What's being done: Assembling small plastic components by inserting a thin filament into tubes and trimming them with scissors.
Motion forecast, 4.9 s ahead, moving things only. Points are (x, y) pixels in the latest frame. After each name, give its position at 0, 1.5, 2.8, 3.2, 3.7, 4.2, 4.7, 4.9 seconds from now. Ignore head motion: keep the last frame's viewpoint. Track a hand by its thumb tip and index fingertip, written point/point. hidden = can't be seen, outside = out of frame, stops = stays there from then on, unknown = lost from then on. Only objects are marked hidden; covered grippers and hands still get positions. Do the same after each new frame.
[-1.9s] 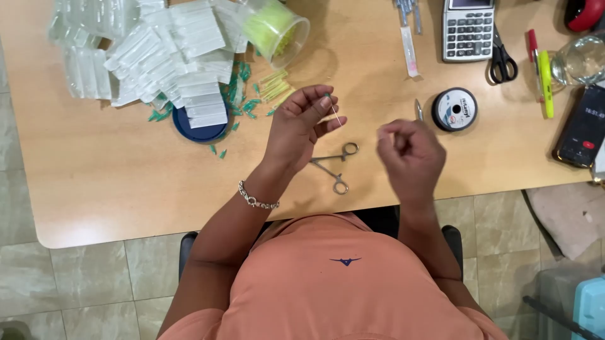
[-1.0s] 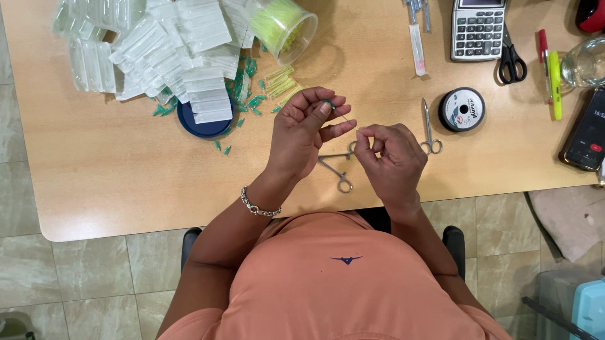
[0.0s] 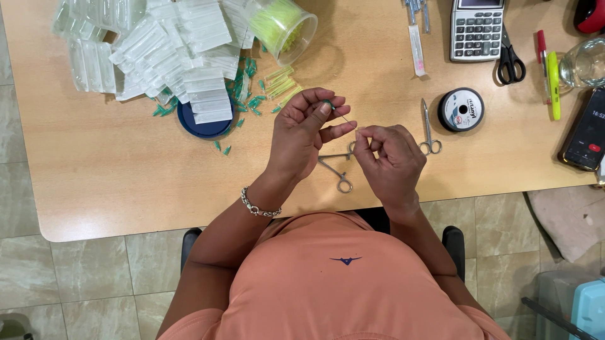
thin steel needle: (341, 116) (337, 111) (344, 139) stops
green plastic needle hub: (328, 104) (323, 99) (342, 121) stops
thin yellowish nylon filament: (356, 131) (359, 138) hidden (345, 109) hidden hidden hidden (345, 111)
left hand: (327, 105)/(330, 95) (321, 102)/(315, 82) (339, 124)/(342, 116) stops
right hand: (362, 131)/(363, 132) (363, 139)/(369, 137) (445, 83)/(445, 66) (344, 107)/(345, 101) (401, 57)/(399, 60) (371, 78)/(371, 78) (345, 104)/(348, 96) (345, 106)/(347, 107)

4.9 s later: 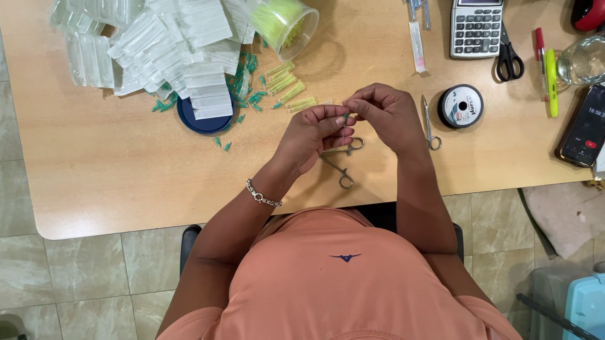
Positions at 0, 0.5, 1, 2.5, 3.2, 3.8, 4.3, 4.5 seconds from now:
steel hemostat forceps: (338, 161) (338, 161) (330, 161) (331, 129) (337, 132) stops
thin steel needle: (344, 135) (344, 134) (320, 100) (337, 90) (344, 94) (346, 97) stops
green plastic needle hub: (346, 117) (345, 117) (311, 90) (320, 92) (329, 98) hidden hidden hidden
thin yellowish nylon filament: (348, 106) (359, 82) hidden hidden hidden hidden hidden hidden
left hand: (344, 118)/(348, 112) (344, 118)/(347, 111) (309, 92)/(310, 83) (319, 96)/(315, 85) (328, 98)/(327, 100) (331, 101)/(332, 104) stops
right hand: (348, 101)/(350, 102) (353, 96)/(353, 91) (343, 183)/(343, 150) (316, 158)/(324, 152) (324, 162)/(333, 155) (330, 164)/(334, 157) stops

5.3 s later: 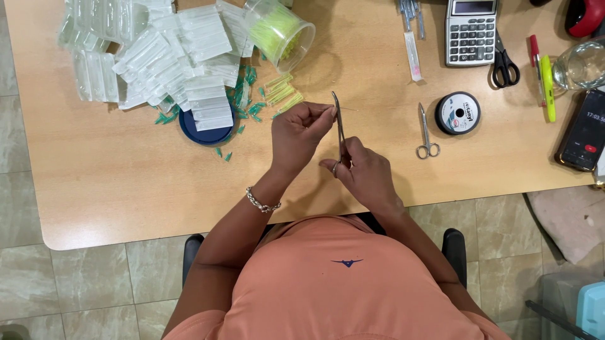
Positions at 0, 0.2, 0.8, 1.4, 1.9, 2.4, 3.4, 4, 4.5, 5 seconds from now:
steel hemostat forceps: (340, 134) (346, 141) (342, 160) (350, 164) stops
thin steel needle: (348, 110) (351, 109) (354, 99) (363, 136) (375, 149) (507, 115) (368, 106) (331, 138) (337, 140) (339, 142)
green plastic needle hub: hidden hidden (344, 103) (378, 142) (380, 149) (317, 112) hidden (274, 130) stops
left hand: (332, 110)/(330, 115) (335, 112)/(335, 115) (338, 104)/(341, 103) (370, 141)/(372, 143) (373, 144)/(373, 151) (309, 113)/(310, 113) (276, 134)/(275, 131) (324, 147)/(328, 143) (333, 139)/(333, 137) (337, 145)/(338, 139)
right hand: (327, 162)/(346, 157) (346, 181)/(340, 172) (358, 177)/(360, 160) (381, 155)/(388, 144) (387, 143)/(385, 144) (485, 116)/(487, 120) (379, 103)/(379, 104) (336, 137)/(340, 135) (349, 131)/(343, 129) (345, 119)/(344, 125)

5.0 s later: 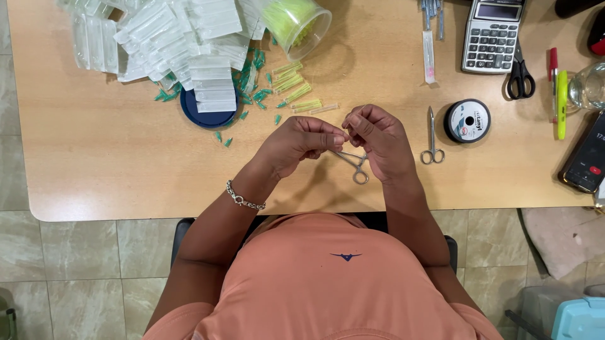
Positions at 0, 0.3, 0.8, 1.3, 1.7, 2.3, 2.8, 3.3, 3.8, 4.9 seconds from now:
steel hemostat forceps: (352, 162) (352, 162) (352, 162) (352, 162) (352, 162) (347, 158) (346, 159) (363, 159) (352, 148) (355, 150)
thin steel needle: (344, 139) (345, 138) (346, 138) (347, 138) (347, 138) (337, 122) (337, 119) (337, 119) (343, 130) (345, 130)
thin yellowish nylon filament: (357, 106) (360, 106) (371, 104) hidden hidden hidden hidden hidden hidden hidden
left hand: (342, 141)/(343, 135) (343, 141)/(344, 134) (343, 140)/(344, 134) (344, 141)/(344, 136) (345, 143)/(344, 137) (335, 125)/(335, 122) (333, 121)/(335, 118) (334, 122)/(336, 118) (343, 132)/(342, 128) (342, 132)/(346, 127)
right hand: (353, 115)/(351, 121) (351, 120)/(350, 126) (348, 122)/(350, 129) (351, 118)/(351, 126) (352, 118)/(353, 125) (359, 179)/(361, 157) (369, 175)/(367, 160) (351, 201)/(353, 176) (376, 183)/(338, 178) (367, 176)/(354, 186)

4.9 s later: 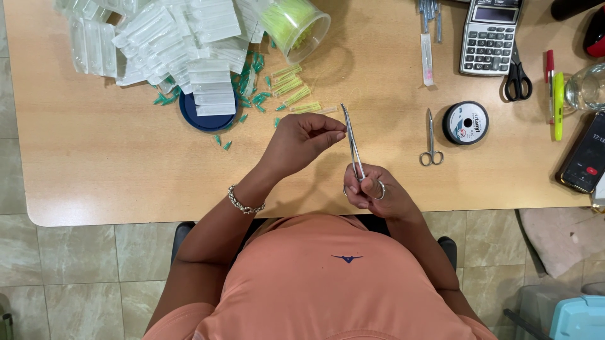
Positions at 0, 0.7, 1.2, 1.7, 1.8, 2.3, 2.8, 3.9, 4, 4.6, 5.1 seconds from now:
steel hemostat forceps: (354, 151) (355, 151) (354, 145) (353, 145) (352, 145) (353, 147) (353, 149) (341, 172) (338, 167) (334, 174) (334, 174)
thin steel needle: (344, 132) (340, 119) (343, 130) (342, 131) (342, 131) (342, 134) (343, 135) (331, 129) (331, 125) (341, 147) (342, 147)
thin yellowish nylon filament: hidden hidden hidden (377, 109) (379, 112) (378, 114) (378, 117) hidden hidden (344, 133) (348, 132)
left hand: (341, 134)/(345, 129) (338, 123)/(339, 118) (342, 132)/(344, 125) (340, 131)/(344, 124) (341, 133)/(345, 126) (340, 136)/(345, 127) (339, 138)/(345, 128) (333, 126)/(335, 120) (331, 128)/(333, 123) (337, 151)/(338, 144) (343, 153)/(346, 145)
right hand: (366, 177)/(354, 188) (385, 186)/(339, 185) (395, 166)/(346, 184) (376, 168)/(356, 185) (362, 171)/(359, 189) (371, 168)/(359, 189) (371, 171)/(362, 192) (358, 196)/(360, 172) (357, 190)/(357, 161) (351, 130)/(340, 132) (350, 124)/(350, 128)

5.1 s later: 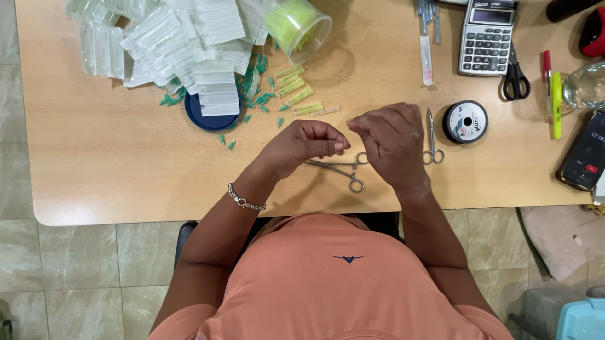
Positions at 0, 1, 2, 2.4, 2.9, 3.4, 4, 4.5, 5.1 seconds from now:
thin yellowish nylon filament: (350, 130) (341, 141) (349, 147) (349, 140) (357, 151) (354, 138) (359, 143) (342, 146) (348, 153)
left hand: (345, 151)/(348, 143) (338, 137)/(345, 124) (345, 146)/(351, 130) (344, 146)/(352, 129) (348, 161)/(356, 147) (351, 147)/(356, 136) (351, 147)/(361, 148) (342, 164)/(343, 139) (347, 158)/(347, 129)
right hand: (352, 123)/(352, 126) (341, 154)/(341, 151) (352, 160)/(351, 160) (351, 157)/(353, 158) (366, 143)/(364, 143) (360, 149)/(356, 151) (362, 153)/(362, 154) (349, 164)/(343, 147) (354, 153)/(353, 153)

